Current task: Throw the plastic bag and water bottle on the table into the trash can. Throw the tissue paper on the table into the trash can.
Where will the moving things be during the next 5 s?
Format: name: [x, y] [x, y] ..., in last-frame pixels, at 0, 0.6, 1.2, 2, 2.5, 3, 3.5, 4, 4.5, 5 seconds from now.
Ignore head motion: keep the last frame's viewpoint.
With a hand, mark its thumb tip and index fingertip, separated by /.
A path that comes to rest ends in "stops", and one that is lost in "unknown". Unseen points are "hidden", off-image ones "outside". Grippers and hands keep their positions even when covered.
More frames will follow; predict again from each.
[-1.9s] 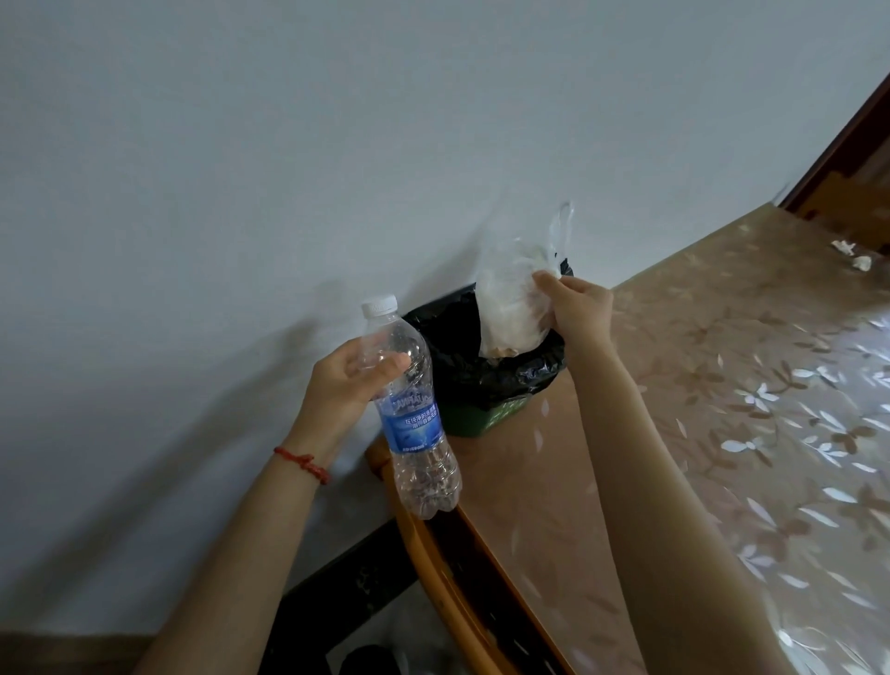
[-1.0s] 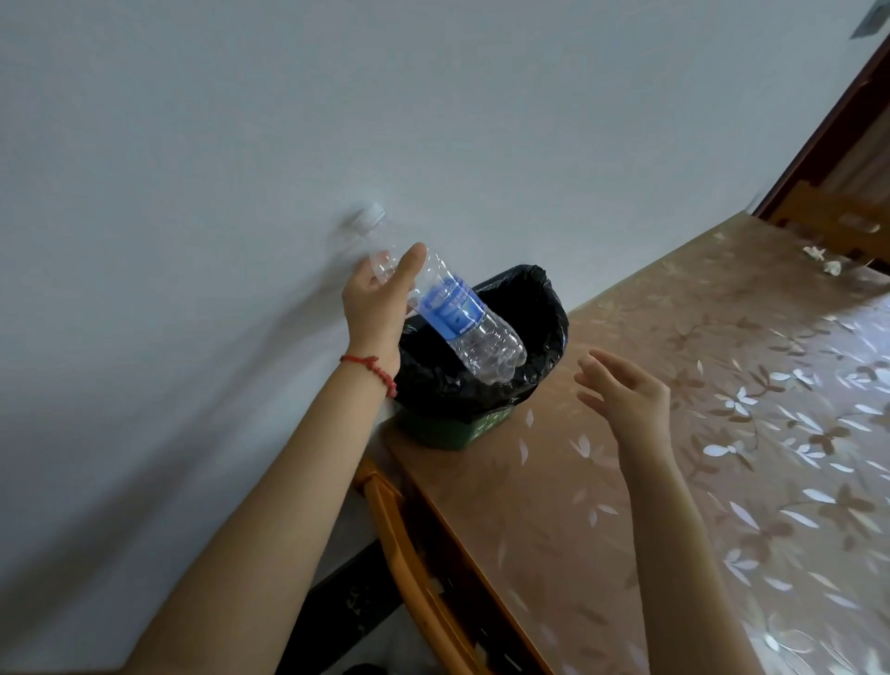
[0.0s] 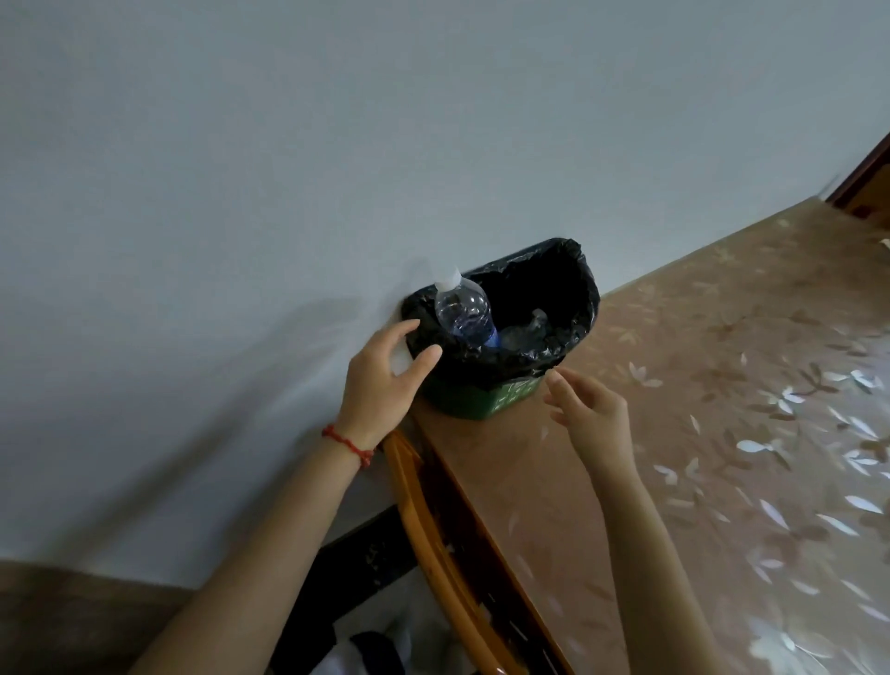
left hand: [436, 345]/[421, 319] [475, 467]/[454, 412] [549, 535]/[551, 481] outside outside unknown
right hand: [550, 372]/[548, 366] [535, 477]/[560, 442] [632, 605]/[682, 591] outside outside unknown

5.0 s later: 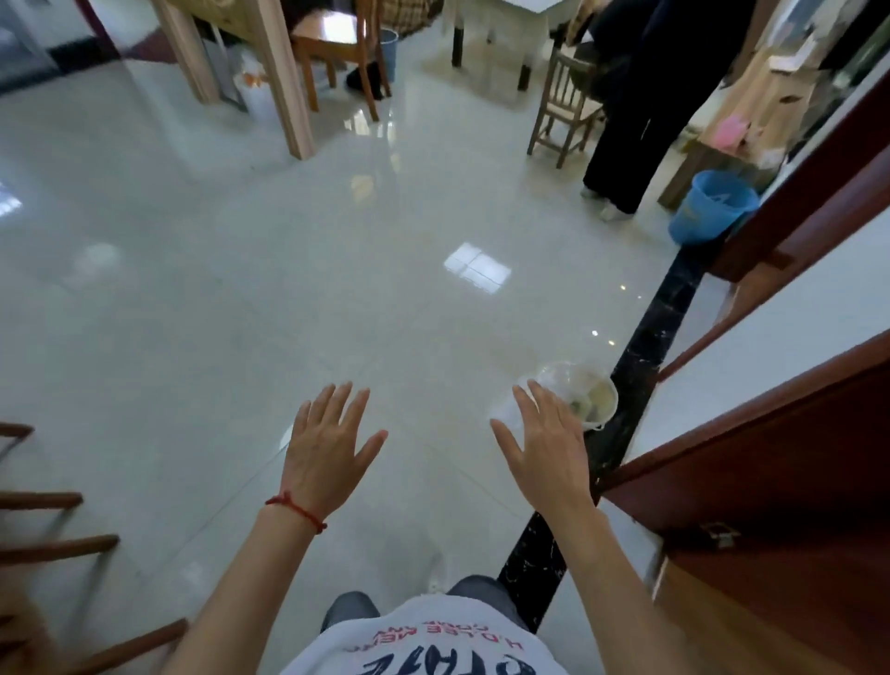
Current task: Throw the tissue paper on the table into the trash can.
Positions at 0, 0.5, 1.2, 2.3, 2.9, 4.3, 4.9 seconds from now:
left hand: [384, 413]/[359, 410] [250, 424]/[226, 445] [77, 331]/[74, 366] outside outside outside outside
right hand: [497, 419]/[516, 399] [351, 369]/[365, 356] [176, 274]/[205, 273] outside/[2, 127] outside outside outside

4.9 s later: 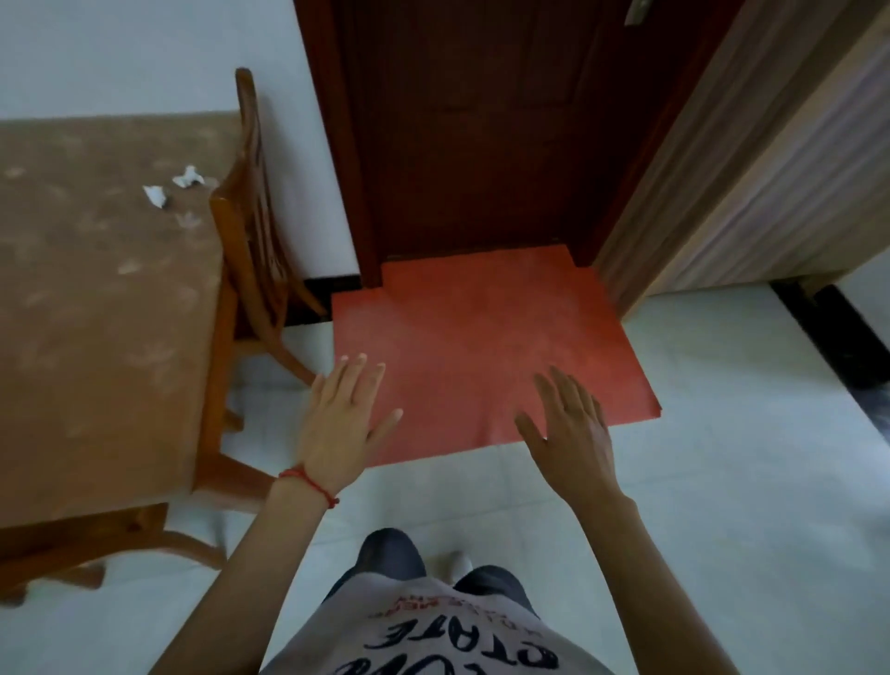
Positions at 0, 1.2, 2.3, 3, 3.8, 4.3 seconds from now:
left hand: [401, 398]/[374, 380] [375, 138]/[355, 155] [229, 72]/[205, 96] [158, 125]/[133, 150] [159, 174]/[148, 194] [159, 179]/[151, 190]
right hand: [519, 410]/[536, 384] [437, 136]/[449, 135] [281, 55]/[279, 57] [171, 83]/[153, 82] [172, 147]/[164, 150] [182, 170]/[176, 170]

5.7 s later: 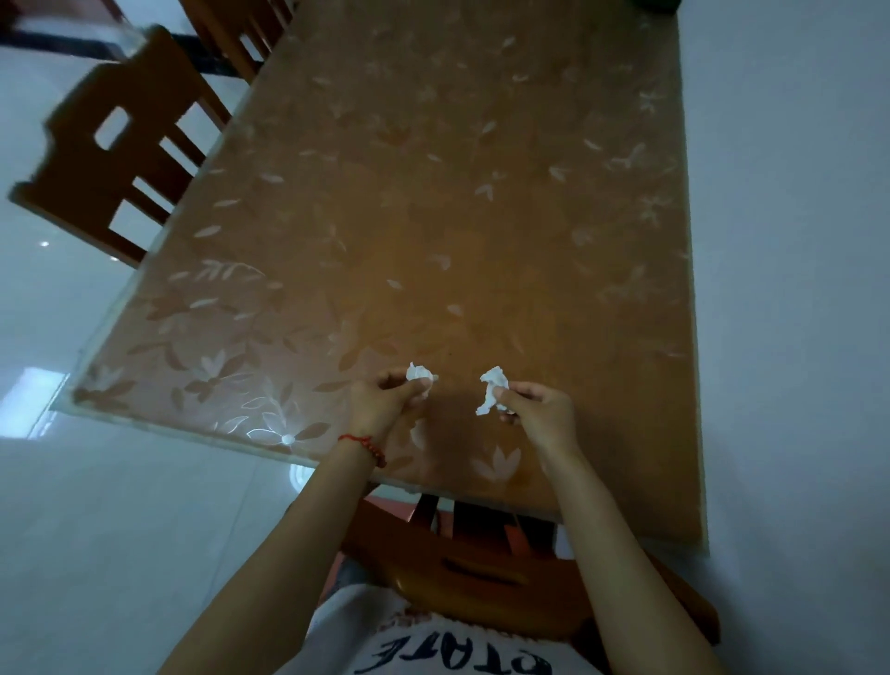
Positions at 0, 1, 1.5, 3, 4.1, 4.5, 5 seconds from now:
small crumpled white tissue wad: [420, 377] outside outside outside outside outside outside
elongated crumpled white tissue: [492, 388] [52, 473] outside outside outside outside outside
left hand: [428, 379]/[421, 376] outside outside outside outside outside outside
right hand: [492, 385]/[497, 384] [52, 475]/[71, 467] outside outside outside outside outside

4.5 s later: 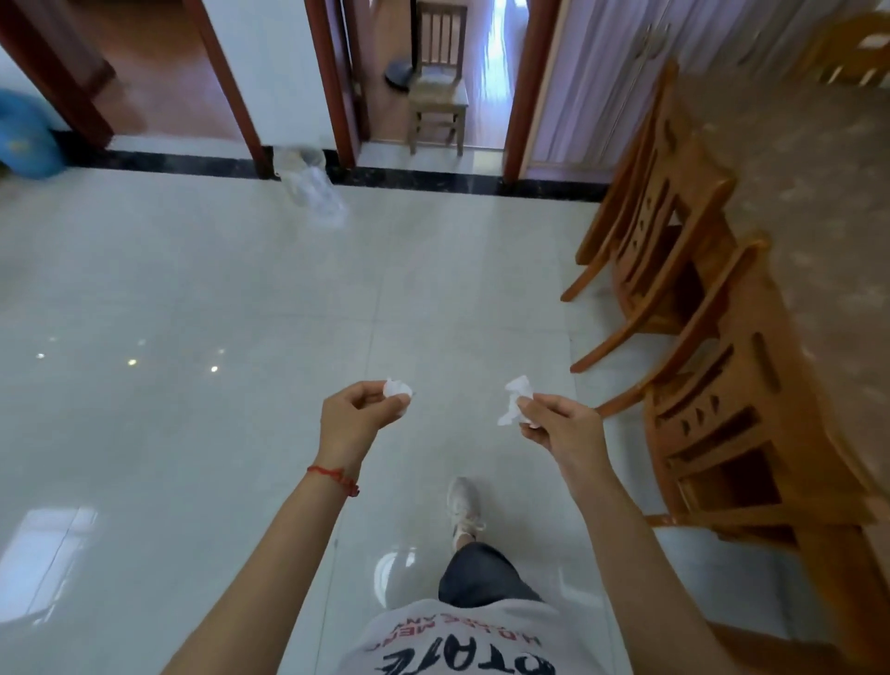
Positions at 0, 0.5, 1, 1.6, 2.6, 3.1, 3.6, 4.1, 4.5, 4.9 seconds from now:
small crumpled white tissue wad: [398, 391] [446, 209] [459, 92] [515, 16] outside outside outside outside outside outside
elongated crumpled white tissue: [515, 399] [530, 215] [527, 110] [561, 29] outside outside outside outside outside outside
left hand: [405, 398]/[399, 391] [454, 208]/[446, 209] [466, 92]/[461, 96] [521, 15]/[518, 16] outside outside outside outside outside outside
right hand: [518, 402]/[519, 399] [533, 215]/[536, 211] [529, 109]/[531, 112] [563, 29]/[564, 27] outside outside outside outside outside outside

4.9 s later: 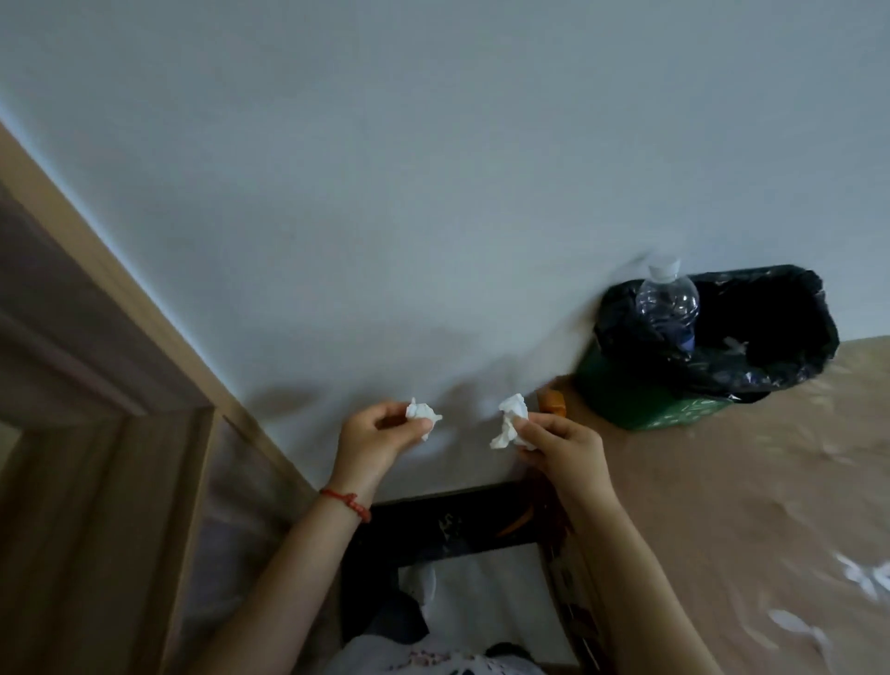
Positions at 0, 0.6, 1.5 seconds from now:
small crumpled white tissue wad: [423, 413] [569, 353] [682, 311]
elongated crumpled white tissue: [510, 420] [641, 405] [763, 315]
left hand: [428, 422]/[427, 412] [571, 363]/[575, 350] [689, 320]/[690, 307]
right hand: [512, 418]/[511, 421] [644, 405]/[639, 406] [767, 317]/[770, 318]

